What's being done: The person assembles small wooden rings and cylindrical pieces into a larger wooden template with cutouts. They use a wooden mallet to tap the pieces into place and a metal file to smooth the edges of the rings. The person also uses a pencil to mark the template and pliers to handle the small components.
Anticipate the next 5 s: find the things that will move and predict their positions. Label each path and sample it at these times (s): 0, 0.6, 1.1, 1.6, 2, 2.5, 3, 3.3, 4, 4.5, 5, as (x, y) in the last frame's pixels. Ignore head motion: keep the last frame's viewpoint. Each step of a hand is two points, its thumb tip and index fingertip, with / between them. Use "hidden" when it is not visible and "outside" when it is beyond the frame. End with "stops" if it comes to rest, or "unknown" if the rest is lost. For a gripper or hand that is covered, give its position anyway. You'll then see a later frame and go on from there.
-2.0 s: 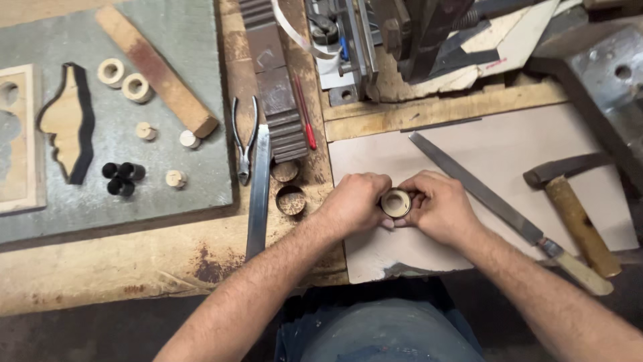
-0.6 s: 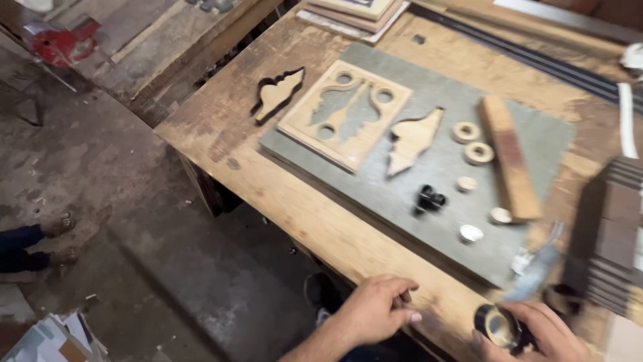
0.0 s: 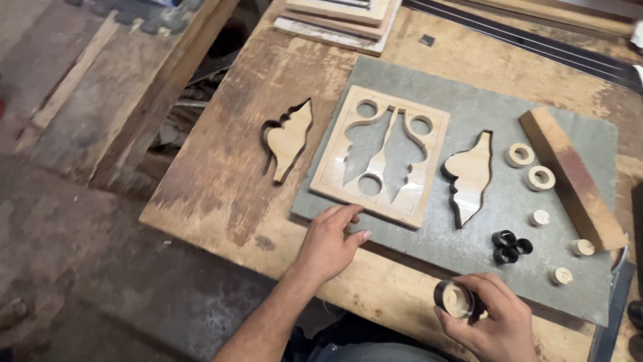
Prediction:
dark steel ring: (455, 300) (430, 236) (419, 239) (422, 254) (427, 260) (429, 260) (403, 233) (412, 219) (359, 210) (363, 208) (361, 214)
small wooden ring: (457, 301) (431, 222) (419, 224) (420, 240) (428, 246) (428, 245) (399, 219) (406, 204) hidden hidden hidden
plywood template with cutouts: (382, 156) (376, 163) (390, 155) (390, 183) (382, 194) (383, 174) (396, 168) stops
left hand: (365, 236)/(360, 210) (385, 201)/(369, 163) (348, 175)/(333, 146) (344, 237)/(342, 209) (333, 222)/(335, 171) (371, 227)/(353, 192) (339, 212)/(332, 186) (334, 210)/(328, 184) (360, 219)/(344, 163) (362, 209)/(351, 182) (361, 209)/(351, 186)
right hand: (441, 310)/(457, 280) (420, 231)/(432, 205) (408, 234)/(418, 206) (410, 251)/(419, 223) (417, 254)/(426, 230) (415, 254)/(427, 227) (391, 229)/(399, 201) (403, 219)/(409, 182) (370, 212)/(345, 172) (370, 205)/(357, 151) (371, 211)/(355, 155)

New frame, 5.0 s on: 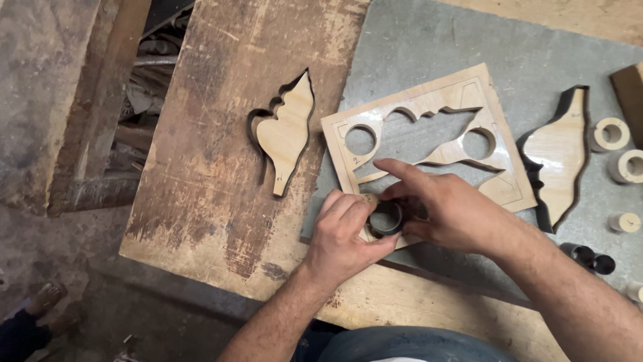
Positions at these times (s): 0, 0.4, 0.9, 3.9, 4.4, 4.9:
dark steel ring: (385, 218) (382, 215) (387, 212) (414, 210) stops
red-stained wooden mallet block: (630, 101) outside outside (472, 224) (461, 253) (461, 241)
left hand: (391, 234)/(376, 208) (394, 230)/(376, 208) (396, 229)/(378, 206) outside (418, 269)/(381, 216) (413, 256)/(381, 205)
right hand: (405, 237)/(377, 162) outside (620, 265)/outside (478, 272)/(486, 224) (488, 316)/(504, 253) (490, 308)/(502, 243)

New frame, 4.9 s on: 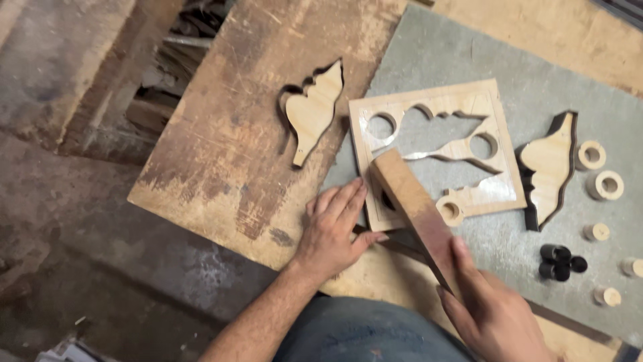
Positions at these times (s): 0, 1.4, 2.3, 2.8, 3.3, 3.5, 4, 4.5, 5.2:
small wooden ring: (450, 210) (408, 197) (400, 193) (397, 195) (395, 195) (397, 198) (396, 196) (396, 205) (396, 205)
red-stained wooden mallet block: (427, 229) (507, 216) (482, 208) (480, 204) (485, 207) (486, 209) (488, 211) (495, 228) (442, 249)
left hand: (383, 239)/(361, 188) (418, 230)/(399, 177) (409, 222)/(390, 177) (416, 232)/(390, 187) (415, 238)/(388, 176) (411, 233)/(395, 184) (407, 227)/(401, 189) (401, 237)/(386, 180) (376, 228)/(354, 223)
right hand: (444, 297)/(463, 240) (492, 276)/(525, 236) (477, 268)/(513, 228) (476, 264)/(514, 221) (481, 266)/(519, 223) (479, 267)/(516, 224) (484, 272)/(521, 227) (502, 294)/(528, 251) (474, 310)/(487, 270)

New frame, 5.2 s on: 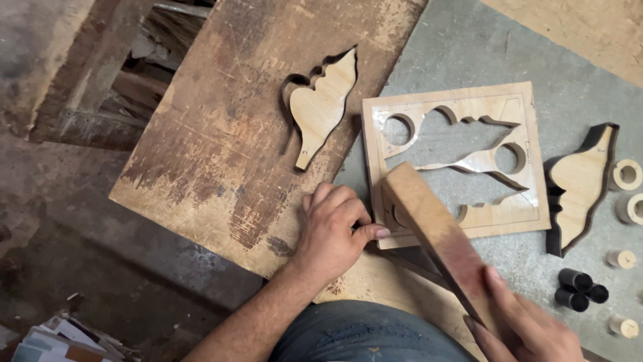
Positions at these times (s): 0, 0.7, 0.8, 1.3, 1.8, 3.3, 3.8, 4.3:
red-stained wooden mallet block: (452, 256) (444, 253) (446, 251) (491, 191) (492, 212) stops
left hand: (387, 236)/(363, 229) (383, 232)/(362, 227) (384, 232)/(361, 226) (374, 230)/(355, 223) (347, 213)/(337, 169) unknown
right hand: (481, 321)/(497, 280) (467, 323)/(485, 272) (467, 319)/(488, 267) (476, 257)/(524, 229) outside outside unknown

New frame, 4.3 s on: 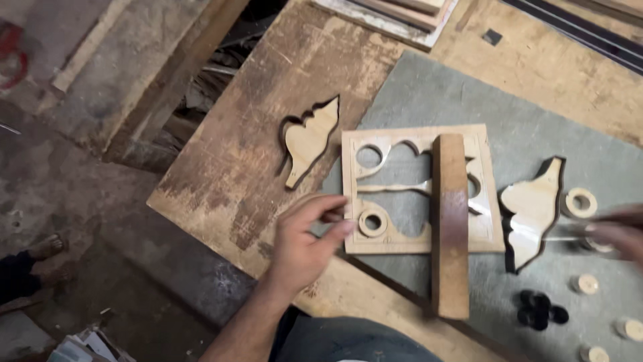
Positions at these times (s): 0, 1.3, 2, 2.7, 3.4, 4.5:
red-stained wooden mallet block: (451, 225) (444, 209) (426, 236) (428, 239) (515, 275) (404, 159)
thin metal punch: (573, 238) (374, 205) (368, 212) (371, 213) (303, 180) (327, 219)
left hand: (353, 227)/(347, 201) (373, 209)/(375, 208) (365, 207)/(381, 203) (368, 209)/(378, 209) (315, 191)/(312, 185) (337, 221)/(321, 217)
right hand: (533, 245)/(530, 232) (436, 262)/(463, 244) (443, 310)/(464, 237) (440, 316)/(458, 241) (481, 296)/(511, 251) (360, 200)/(367, 172)

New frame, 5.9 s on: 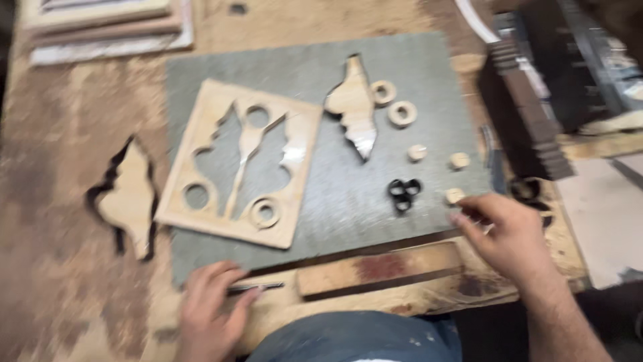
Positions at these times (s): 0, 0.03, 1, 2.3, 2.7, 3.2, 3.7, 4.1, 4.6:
metal pliers: (488, 151) (488, 151) hidden (317, 209) (315, 220) (319, 215) (318, 215) (326, 214) (321, 216)
left hand: (255, 289)/(240, 270) (250, 284)/(234, 266) (277, 253)/(258, 197) (273, 256)/(264, 205) stops
right hand: (456, 215)/(463, 202) (471, 209)/(479, 197) unknown

